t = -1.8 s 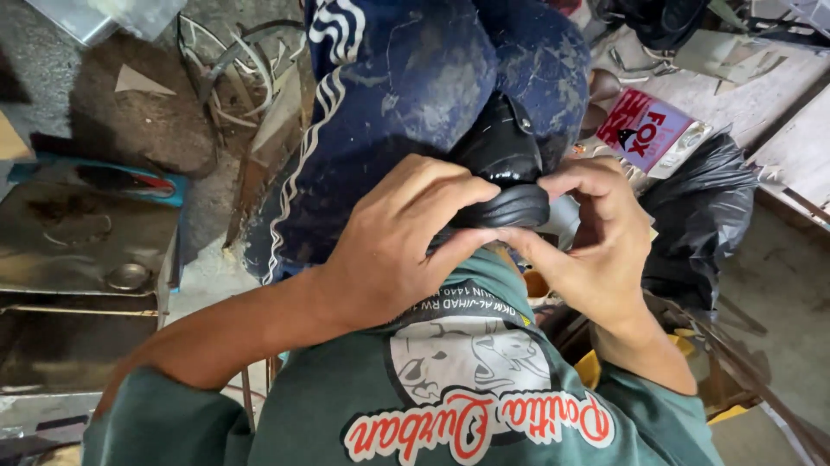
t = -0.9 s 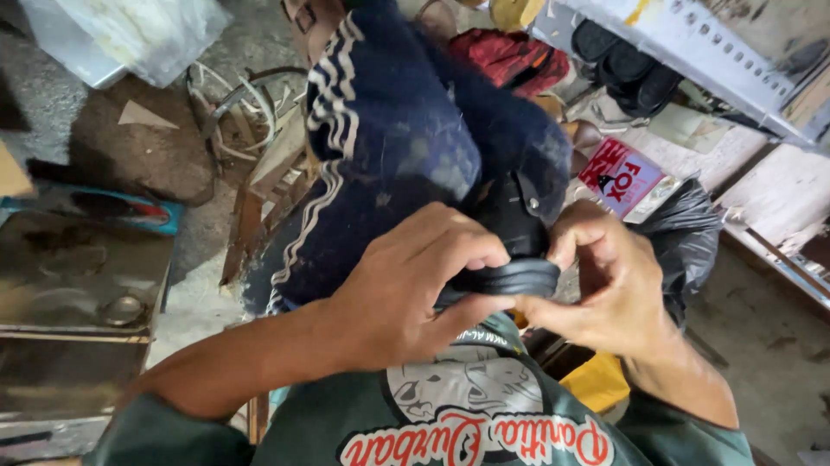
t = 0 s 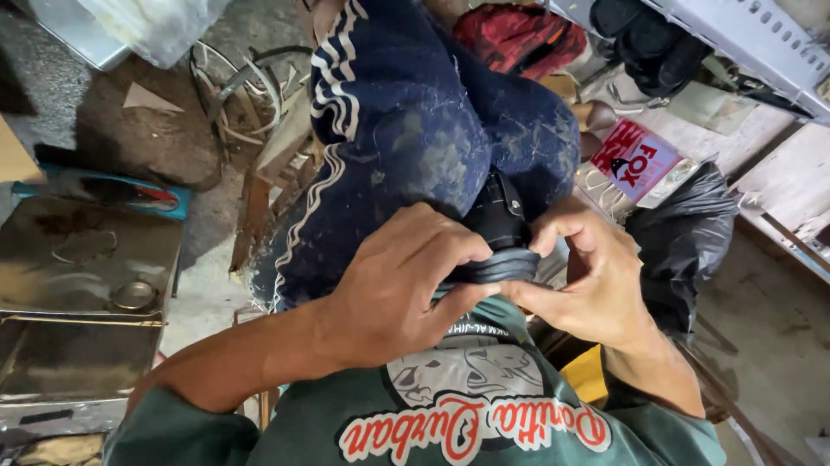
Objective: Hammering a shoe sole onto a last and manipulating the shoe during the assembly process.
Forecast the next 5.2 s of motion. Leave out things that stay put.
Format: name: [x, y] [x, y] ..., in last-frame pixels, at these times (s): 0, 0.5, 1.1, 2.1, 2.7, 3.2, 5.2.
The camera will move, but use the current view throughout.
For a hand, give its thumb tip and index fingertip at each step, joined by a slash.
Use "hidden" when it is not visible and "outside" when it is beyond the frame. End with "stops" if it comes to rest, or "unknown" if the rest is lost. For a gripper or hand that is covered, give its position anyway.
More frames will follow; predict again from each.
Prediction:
black leather shoe on wooden last: [493, 230] [493, 240] [487, 258] [486, 353] [500, 339] [488, 182] [504, 193]
left hand: [486, 281]/[481, 254] [481, 291]/[478, 259] [496, 314]/[494, 219] [504, 389]/[511, 361] [510, 401]/[500, 382] [391, 219]/[390, 167] [450, 217]/[453, 185]
right hand: [507, 279]/[542, 251] [499, 292]/[537, 255] [501, 297]/[535, 232] [495, 359]/[526, 359] [468, 337]/[548, 257] [512, 212]/[581, 149] [542, 192]/[646, 154]

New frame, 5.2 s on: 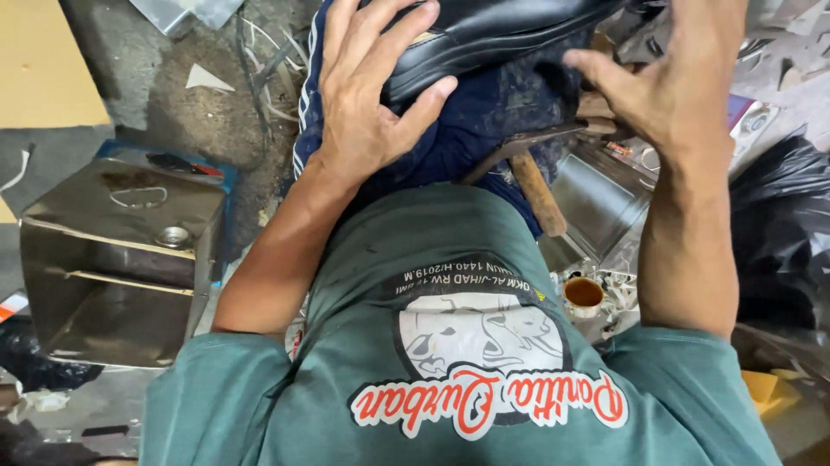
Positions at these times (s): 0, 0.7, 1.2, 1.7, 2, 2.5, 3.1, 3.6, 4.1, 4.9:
black leather shoe on wooden last: [493, 28] [492, 43] [510, 47] [508, 34] [502, 32] [509, 48] [534, 52] [536, 64] [548, 62] [515, 75]
left hand: [448, 81]/[432, 14] [450, 90]/[440, 20] [470, 85]/[455, 16] [543, 70]/[557, 9] [545, 68]/outside [550, 78]/[551, 27] [579, 91]/[595, 6] [575, 103]/[592, 36] [585, 107]/[607, 28] [492, 159]/[474, 79]
right hand: [554, 58]/outside [513, 67]/[559, 42] [543, 70]/[536, 54] [551, 65]/[600, 23] [547, 63]/[585, 42] [555, 75]/[539, 83] [559, 84]/[603, 51] [568, 103]/[609, 74] [565, 105]/[588, 40] [500, 156]/[582, 70]

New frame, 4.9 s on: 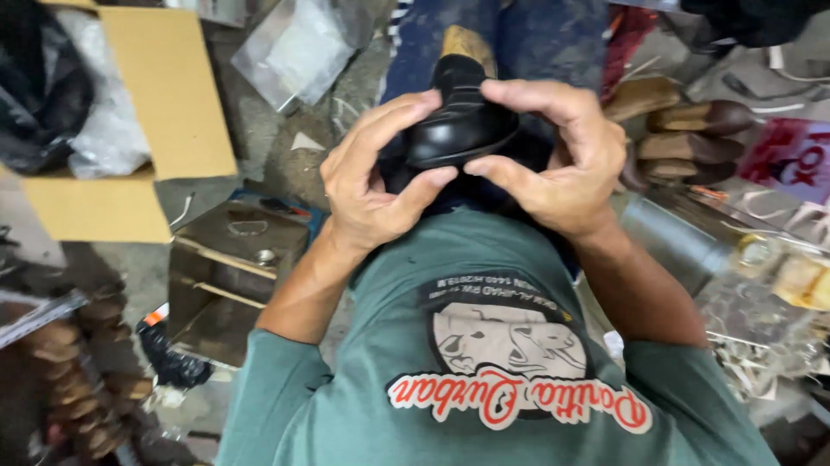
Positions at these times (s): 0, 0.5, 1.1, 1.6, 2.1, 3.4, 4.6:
black leather shoe on wooden last: [462, 104] [444, 113] [501, 99] [508, 99] [507, 108] [471, 103] [443, 104]
left hand: [454, 166]/[422, 105] [432, 175]/[405, 125] [516, 158]/[504, 77] [519, 152]/[483, 40] [511, 163]/[470, 64] [459, 167]/[436, 123] [424, 160]/[388, 118]
right hand: [467, 166]/[514, 97] [435, 176]/[461, 150] [528, 163]/[571, 118] [507, 149]/[555, 151] [500, 178]/[584, 28] [459, 169]/[485, 152] [439, 158]/[462, 139]

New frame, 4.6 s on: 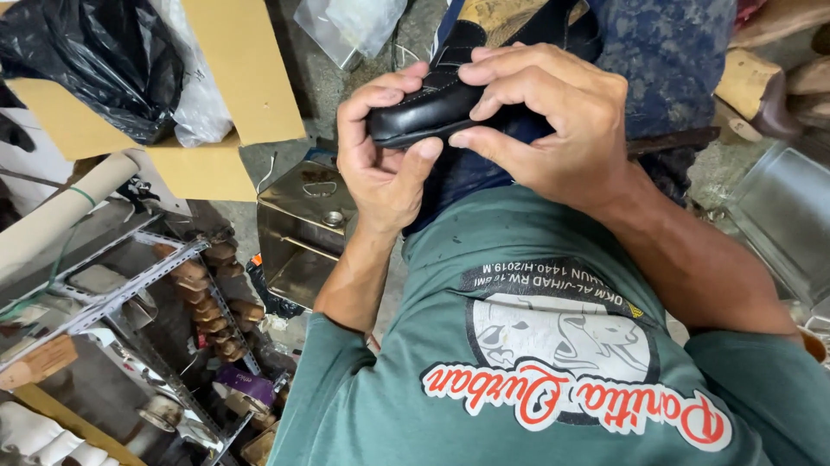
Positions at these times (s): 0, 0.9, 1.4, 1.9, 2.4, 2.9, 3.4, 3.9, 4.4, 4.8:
black leather shoe on wooden last: [460, 71] [473, 47] [467, 50] [484, 64] [497, 56] [490, 67] [483, 77] [528, 54] [526, 55] [514, 58]
left hand: [440, 142]/[394, 96] [452, 108]/[426, 57] [451, 111]/[425, 63] [468, 112]/[438, 57] [493, 104]/[466, 40] [495, 105]/[471, 46] [502, 110]/[474, 53] [513, 105]/[485, 28] [517, 103]/[501, 30] [516, 98]/[499, 32]
right hand: [460, 136]/[484, 114] [458, 101]/[485, 62] [465, 101]/[490, 77] [493, 107]/[489, 34] [497, 95]/[518, 59] [508, 96]/[532, 87] [501, 99]/[525, 95] [557, 96]/[575, 2] [531, 93]/[553, 63] [534, 94]/[555, 64]

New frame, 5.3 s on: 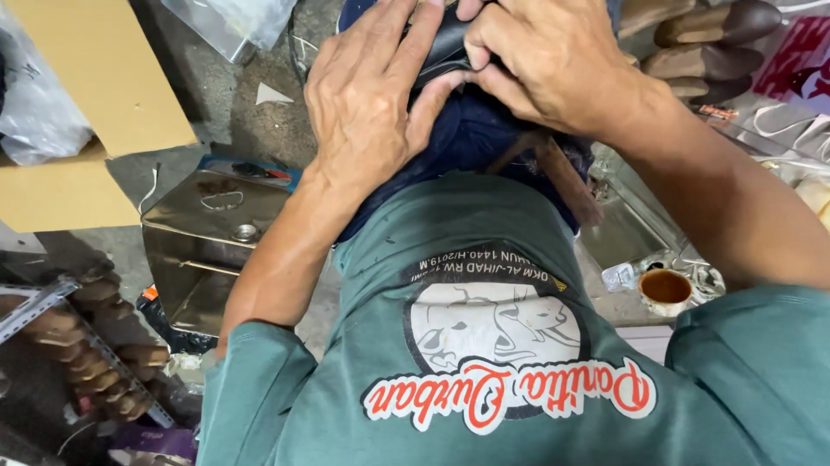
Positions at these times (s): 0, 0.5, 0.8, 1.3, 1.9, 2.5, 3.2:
black leather shoe on wooden last: [444, 36] [460, 40] [466, 41] [465, 44] [475, 48] [504, 36] [485, 105]
left hand: [461, 75]/[437, 2] [464, 73]/[441, 17] [460, 75]/[440, 22] [466, 80]/[443, 25] [466, 84]/[438, 29] [471, 96]/[442, 44] [490, 154]/[500, 86]
right hand: [467, 64]/[487, 57] [476, 82]/[485, 6] [504, 78]/[524, 15] [496, 85]/[526, 48] [504, 91]/outside [538, 88]/outside [525, 172]/[562, 153]

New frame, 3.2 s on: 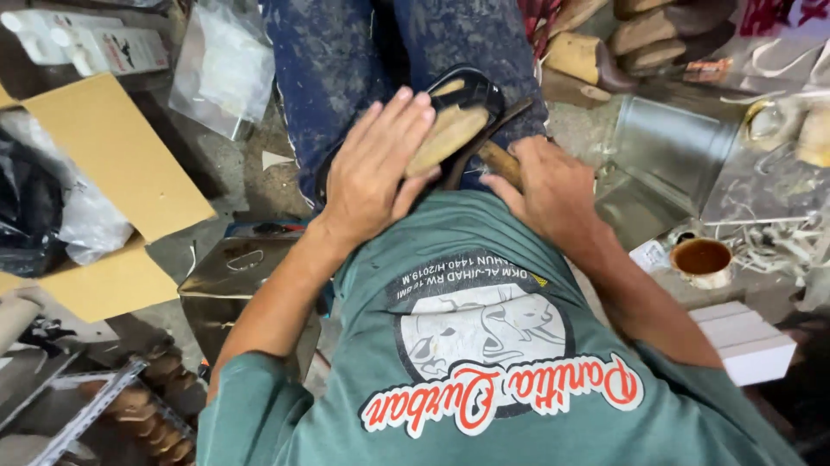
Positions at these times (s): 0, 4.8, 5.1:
black leather shoe on wooden last: [421, 127] [419, 65] [423, 68]
cobbler's hammer with wooden handle: [498, 155] [442, 101] [445, 108]
left hand: [437, 166]/[429, 109] [394, 47]/[392, 24] [399, 51]/[396, 25]
right hand: [487, 178]/[515, 155] [428, 109]/[424, 77] [432, 104]/[430, 71]

